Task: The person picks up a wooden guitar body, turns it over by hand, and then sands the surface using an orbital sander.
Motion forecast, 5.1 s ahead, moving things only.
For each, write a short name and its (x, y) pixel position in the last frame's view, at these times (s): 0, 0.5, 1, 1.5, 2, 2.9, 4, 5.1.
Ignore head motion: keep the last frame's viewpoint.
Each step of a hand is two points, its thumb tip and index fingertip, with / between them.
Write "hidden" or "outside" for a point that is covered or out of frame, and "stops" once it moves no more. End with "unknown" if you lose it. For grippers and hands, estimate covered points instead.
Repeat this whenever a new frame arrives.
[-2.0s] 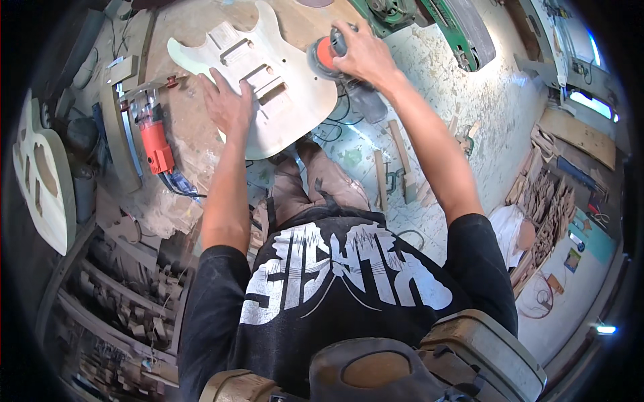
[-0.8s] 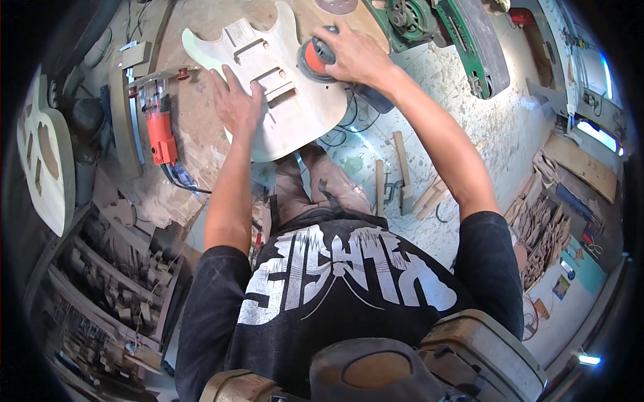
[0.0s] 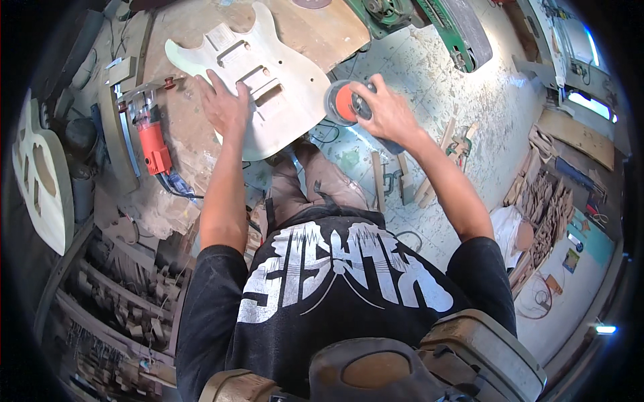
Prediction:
orange and black orbital sander: (352, 104) (332, 126) (312, 115) (312, 124) (331, 116) (381, 84) (356, 109) (342, 97)
left hand: (241, 83)/(207, 71) (240, 83)/(207, 71) (240, 80)/(206, 69) (241, 79)/(207, 67) (241, 79)/(207, 68) (254, 84)/(233, 61) (232, 92)/(197, 88) (232, 92)/(195, 89)
right hand: (361, 115)/(351, 86) (343, 143)/(326, 117) (321, 132)/(304, 103) (322, 147)/(305, 120) (340, 131)/(333, 102) (381, 96)/(385, 66) (361, 124)/(358, 93) (351, 112)/(340, 84)

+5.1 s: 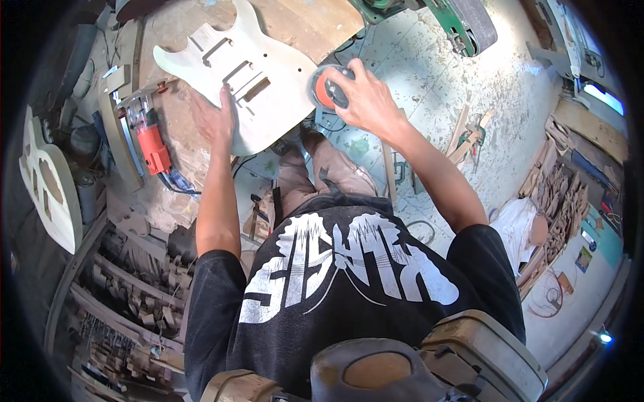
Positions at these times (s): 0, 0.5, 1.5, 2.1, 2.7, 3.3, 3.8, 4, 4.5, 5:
orange and black orbital sander: (334, 88) (335, 116) (331, 76) (309, 81) (317, 83) (348, 85) (360, 59) (396, 97) (409, 141) (404, 129)
left hand: (226, 88)/(190, 88) (229, 87)/(191, 88) (230, 86)/(192, 87) (229, 87)/(191, 87) (229, 87)/(191, 89) (229, 87)/(191, 89) (254, 95)/(232, 74) (306, 96)/(299, 66) (316, 116)/(315, 88) (314, 111)/(313, 82)
right hand: (345, 103)/(330, 74) (341, 132)/(326, 103) (338, 88)/(330, 58) (320, 88)/(311, 56) (324, 93)/(319, 61) (349, 95)/(352, 62) (360, 65)/(365, 34) (395, 101)/(414, 74) (407, 147)/(430, 125) (403, 136)/(423, 111)

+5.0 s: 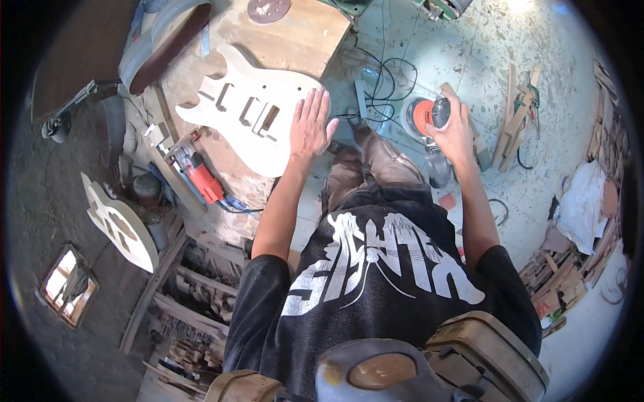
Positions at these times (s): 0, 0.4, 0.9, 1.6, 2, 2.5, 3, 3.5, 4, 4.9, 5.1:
pale wooden double-cutaway guitar body: (258, 112) (258, 112) (263, 110) (262, 111) (261, 111) (277, 95) (285, 90) stops
orange and black orbital sander: (430, 117) (408, 107) (347, 102) (322, 80) (362, 156) (402, 163) (345, 160) (339, 151) (321, 161) (333, 158) (328, 165)
left hand: (336, 119)/(326, 92) (319, 97)/(302, 73) (243, 116)/(217, 122) unknown
right hand: (431, 124)/(445, 92) (409, 118)/(415, 80) (356, 117)/(337, 84) (333, 87)/(312, 57) (367, 164)/(365, 131) (398, 170)/(424, 146) (350, 172)/(347, 142) (348, 163)/(336, 134) (332, 178)/(311, 155) (341, 176)/(330, 150) (338, 177)/(326, 152)

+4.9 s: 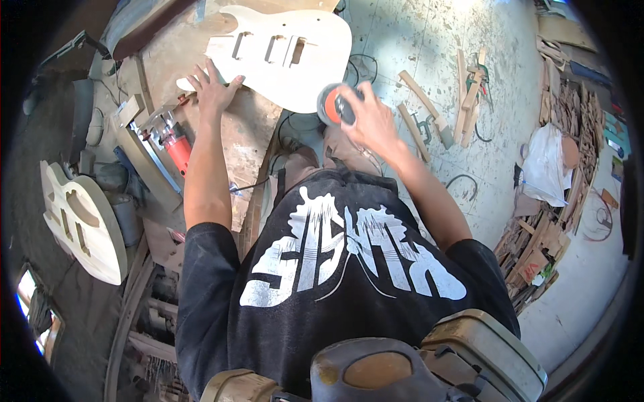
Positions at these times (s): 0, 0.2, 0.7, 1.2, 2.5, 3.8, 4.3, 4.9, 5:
pale wooden double-cutaway guitar body: (283, 55) (283, 55) (285, 54) (287, 53) (283, 55) (280, 58) (267, 47) (229, 45) (228, 45)
orange and black orbital sander: (340, 106) (336, 113) (323, 102) (293, 91) (319, 86) (424, 56) (420, 52) (394, 40) (380, 33)
right hand: (347, 126)/(339, 95) (345, 126)/(335, 97) (335, 118)/(312, 95) (310, 97)/(279, 81) (334, 104)/(313, 78) (425, 62)/(437, 35) (418, 56)/(429, 29) (395, 47)/(400, 14) (381, 41)/(386, 6)

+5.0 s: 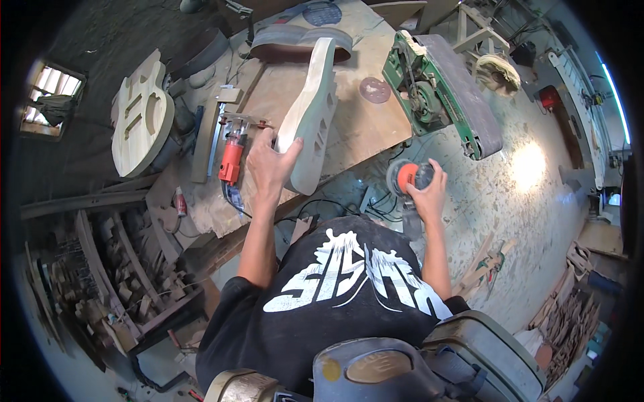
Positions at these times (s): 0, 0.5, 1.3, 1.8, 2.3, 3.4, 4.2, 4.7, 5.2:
pale wooden double-cutaway guitar body: (310, 118) (315, 118) (272, 135) (273, 142) (281, 140) (283, 120) (277, 110) (273, 110) (268, 110)
orange and black orbital sander: (414, 178) (384, 149) (390, 148) (376, 112) (372, 112) (379, 115) stops
left hand: (298, 143)/(279, 139) (309, 155)/(291, 141) (229, 149)/(229, 144) (227, 150)/(233, 148) (236, 146)/(241, 145) (239, 110)/(243, 113) (235, 90)/(242, 94) stops
right hand: (411, 185)/(432, 159) (385, 157)/(400, 128) (390, 154)/(405, 127) (376, 116)/(384, 89) (372, 113)/(379, 87) (335, 117)/(337, 104) (349, 153)/(345, 148) (332, 131)/(321, 126) (301, 141)/(315, 121)

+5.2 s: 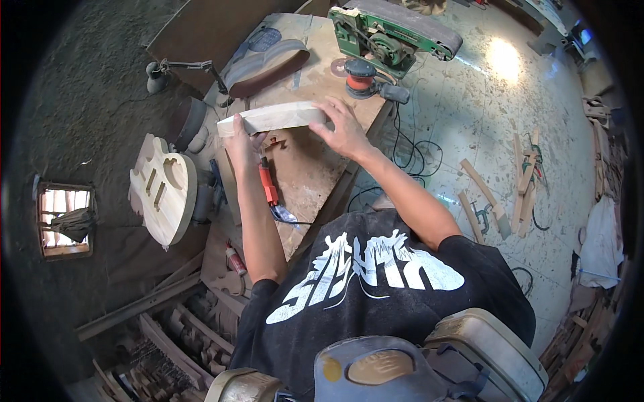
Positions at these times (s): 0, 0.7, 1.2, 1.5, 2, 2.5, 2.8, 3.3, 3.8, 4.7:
pale wooden double-cutaway guitar body: (274, 116) (276, 117) (274, 122) (272, 123) (277, 125) (287, 136) (310, 127) (319, 122) (317, 113) (301, 124)
left hand: (236, 114)/(243, 117) (236, 118)/(245, 122) (236, 121)/(245, 124) (235, 122)/(246, 123) (239, 129)/(252, 126) (286, 163)/(266, 155) (314, 182)/(292, 163) (320, 175)/(292, 150) (317, 166)/(312, 138) (293, 147)/(279, 141)
right hand: (314, 121)/(316, 103) (312, 137)/(315, 106) (291, 145)/(287, 115) (294, 143)/(285, 115) (315, 155)/(305, 129) (361, 162)/(361, 166) (358, 159)/(358, 162) (371, 92)/(327, 117) (381, 98)/(331, 119) (349, 135)/(333, 142)

